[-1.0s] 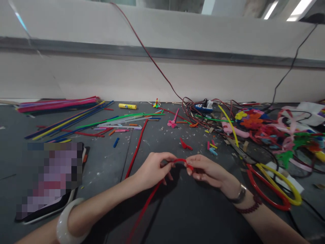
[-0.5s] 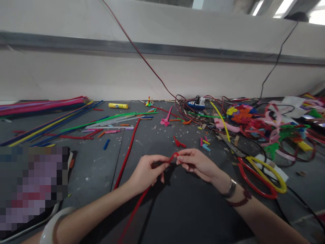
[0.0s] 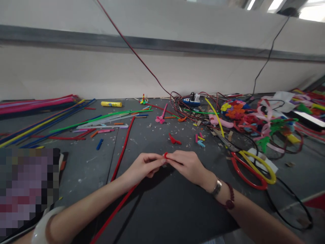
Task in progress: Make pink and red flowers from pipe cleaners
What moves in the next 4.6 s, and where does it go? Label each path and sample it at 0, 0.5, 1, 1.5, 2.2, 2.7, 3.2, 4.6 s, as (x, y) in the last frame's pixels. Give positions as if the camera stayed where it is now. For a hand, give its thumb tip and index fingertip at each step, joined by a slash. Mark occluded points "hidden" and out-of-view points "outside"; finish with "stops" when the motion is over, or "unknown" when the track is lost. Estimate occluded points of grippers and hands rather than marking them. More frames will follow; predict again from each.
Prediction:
red pipe cleaner: (129, 194) (127, 195) (126, 194) (113, 201) (126, 209) (124, 208) (153, 166) (131, 188)
left hand: (166, 162)/(166, 165) (166, 164)/(161, 172) (166, 162)/(162, 171) (166, 169)/(164, 175) (165, 167)/(165, 171) (163, 164)/(167, 166) (163, 163)/(165, 165) (163, 159)/(163, 167)
right hand: (169, 162)/(163, 159) (163, 172)/(165, 167) (170, 161)/(164, 159) (169, 170)/(164, 165) (164, 161)/(167, 163) (166, 159)/(162, 161) (168, 158)/(167, 163) (173, 161)/(166, 160)

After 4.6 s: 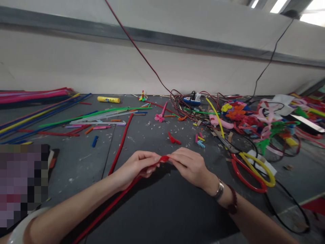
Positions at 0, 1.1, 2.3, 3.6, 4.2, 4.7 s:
red pipe cleaner: (127, 190) (187, 193) (191, 193) (179, 166) (178, 162) (179, 163)
left hand: (162, 159)/(162, 168) (163, 164)/(161, 163) (161, 160)/(158, 160) (164, 162)/(160, 162) (163, 164)/(165, 158) (161, 168)/(169, 167)
right hand: (172, 161)/(165, 160) (163, 167)/(161, 169) (164, 168)/(164, 168) (165, 169)/(165, 169) (166, 165)/(165, 166) (165, 167)/(167, 170)

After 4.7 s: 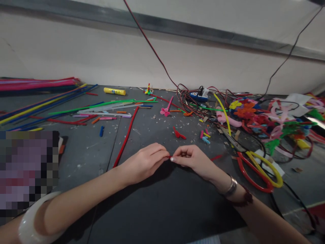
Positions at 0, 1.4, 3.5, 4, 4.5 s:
red pipe cleaner: (185, 157) (189, 169) (148, 159) (150, 156) (152, 157)
scissors with red and yellow handles: (250, 161) (250, 161) (248, 159) (279, 162) (223, 187)
left hand: (166, 160)/(174, 160) (168, 155)/(167, 160) (161, 142)/(163, 148) (160, 143)/(164, 149) (161, 146)/(165, 151)
right hand: (170, 160)/(172, 162) (174, 156)/(169, 160) (255, 171)/(257, 166) (269, 163)/(268, 169) (227, 199)/(230, 207)

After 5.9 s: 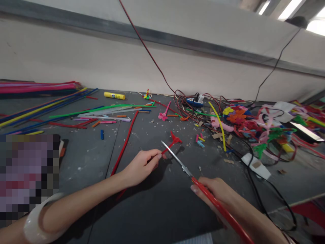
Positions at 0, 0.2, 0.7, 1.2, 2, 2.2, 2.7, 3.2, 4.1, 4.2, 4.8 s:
red pipe cleaner: (150, 163) (146, 169) (155, 164) (150, 167) (151, 155) (151, 156) (152, 156) (154, 160) (153, 181) (152, 184) (157, 165)
scissors with red and yellow handles: (199, 185) (198, 187) (228, 180) (259, 173) stops
left hand: (161, 157)/(163, 164) (162, 157)/(164, 164) (161, 164)/(169, 162) (162, 171)/(172, 167) (158, 160)/(169, 157) (162, 155)/(166, 156) (168, 159)/(166, 161) (166, 161)/(167, 161) (171, 167)/(168, 177) (172, 170)/(168, 181) (169, 168)/(171, 171)

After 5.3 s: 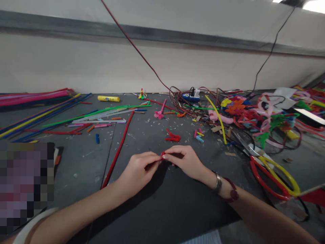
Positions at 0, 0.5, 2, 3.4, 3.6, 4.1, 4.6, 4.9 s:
red pipe cleaner: (152, 164) (154, 164) (156, 159) (164, 191) (177, 182) (169, 163) (168, 161) (165, 161)
left hand: (162, 163)/(168, 163) (159, 166)/(161, 169) (161, 161)/(162, 165) (165, 169)/(166, 170) (166, 169)/(164, 164) (165, 163)/(162, 163) (164, 162)/(165, 160) (163, 160)/(162, 162)
right hand: (164, 157)/(162, 158) (163, 160)/(159, 162) (165, 163)/(165, 168) (170, 161)/(166, 164) (167, 165)/(165, 167) (164, 165)/(162, 167) (165, 163)/(164, 166) (164, 164)/(161, 166)

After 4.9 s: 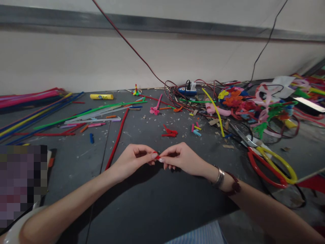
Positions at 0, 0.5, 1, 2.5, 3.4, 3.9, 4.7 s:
red pipe cleaner: (160, 157) (158, 156) (179, 165) (167, 168) (174, 165) (178, 168) (182, 168)
left hand: (159, 156)/(158, 159) (157, 154)/(157, 158) (159, 158)/(160, 161) (156, 150)/(155, 158) (156, 155)/(158, 158) (156, 161)/(160, 162) (151, 175)/(165, 172)
right hand: (160, 160)/(157, 163) (161, 162)/(156, 161) (161, 157)/(164, 166) (160, 160)/(158, 162) (161, 155)/(159, 162) (161, 159)/(161, 166) (164, 166)/(165, 172)

